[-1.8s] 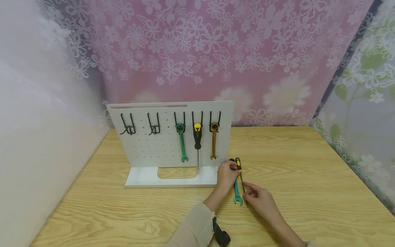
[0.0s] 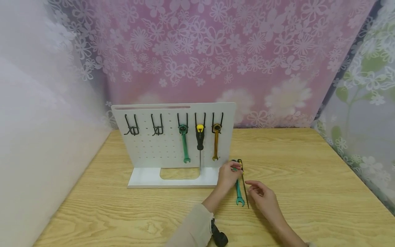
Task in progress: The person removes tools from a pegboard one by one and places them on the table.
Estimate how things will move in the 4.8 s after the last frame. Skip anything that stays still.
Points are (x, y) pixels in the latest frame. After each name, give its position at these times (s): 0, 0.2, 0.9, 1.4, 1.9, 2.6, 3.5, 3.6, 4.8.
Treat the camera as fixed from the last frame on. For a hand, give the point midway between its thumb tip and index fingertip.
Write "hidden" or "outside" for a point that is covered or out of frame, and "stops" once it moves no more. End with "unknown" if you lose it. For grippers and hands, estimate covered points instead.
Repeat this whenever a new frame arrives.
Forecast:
green combination wrench: (185, 143) (185, 143) (185, 143) (185, 143) (186, 144) (185, 149) (185, 153) (186, 154) (196, 158)
left hand: (246, 168) (245, 168) (221, 160) (192, 146) (189, 142) (187, 145) (188, 148) (188, 149) (199, 153)
right hand: (252, 185) (251, 183) (238, 169) (205, 161) (190, 159) (191, 167) (193, 172) (194, 173) (207, 176)

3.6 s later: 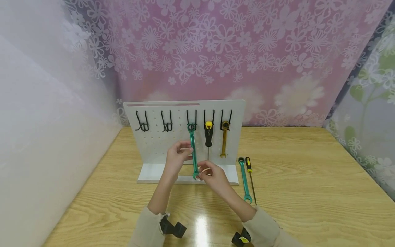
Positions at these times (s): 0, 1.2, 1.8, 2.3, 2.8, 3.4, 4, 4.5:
green combination wrench: (194, 152) (205, 155) (229, 163) (249, 166) (258, 169) (259, 172) (258, 176) (259, 178)
left hand: (196, 146) (208, 150) (231, 157) (251, 159) (261, 162) (262, 168) (261, 172) (262, 175)
right hand: (202, 170) (215, 173) (235, 183) (255, 183) (267, 182) (268, 185) stops

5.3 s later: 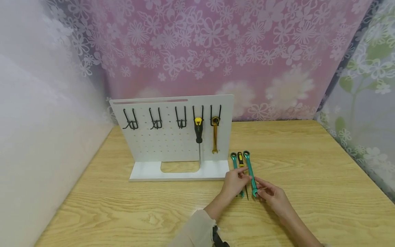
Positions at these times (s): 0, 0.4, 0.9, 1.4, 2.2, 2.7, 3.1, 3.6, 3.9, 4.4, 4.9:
left hand: (254, 172) (253, 172) (254, 173) (254, 175) (254, 175) (254, 175) (257, 171) (237, 153) (215, 143) (201, 136) (204, 134)
right hand: (260, 183) (260, 183) (260, 184) (259, 186) (260, 187) (261, 187) (263, 182) (256, 173) (241, 163) (210, 156) (204, 162)

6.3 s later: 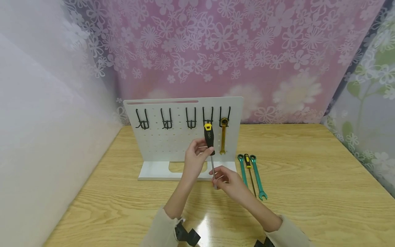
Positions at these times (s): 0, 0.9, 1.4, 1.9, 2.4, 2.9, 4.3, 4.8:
large black and yellow screwdriver: (211, 154) (235, 156) (254, 159) (263, 160) (264, 163) (265, 169) (266, 175) (266, 175)
left hand: (214, 143) (239, 147) (257, 148) (265, 151) (266, 155) (265, 159) (266, 167) (266, 168)
right hand: (216, 177) (238, 181) (258, 176) (268, 176) (270, 179) (272, 182) (273, 186) (273, 186)

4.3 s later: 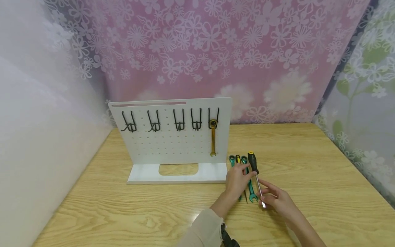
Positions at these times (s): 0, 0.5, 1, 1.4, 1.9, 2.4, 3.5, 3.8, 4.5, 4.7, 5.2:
left hand: (257, 168) (257, 169) (258, 170) (257, 170) (257, 170) (257, 170) (254, 163) (248, 156) (218, 139) stops
right hand: (264, 187) (264, 187) (264, 187) (263, 189) (263, 190) (263, 190) (266, 182) (263, 179) (235, 155) (226, 151) (219, 156)

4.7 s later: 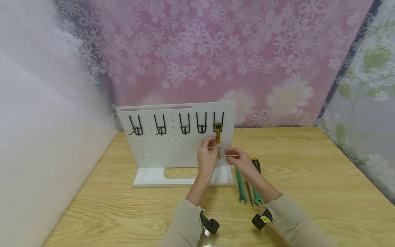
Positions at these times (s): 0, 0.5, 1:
gold combination wrench: (218, 141) (220, 145) (223, 148)
right hand: (230, 154) (224, 159) (227, 164)

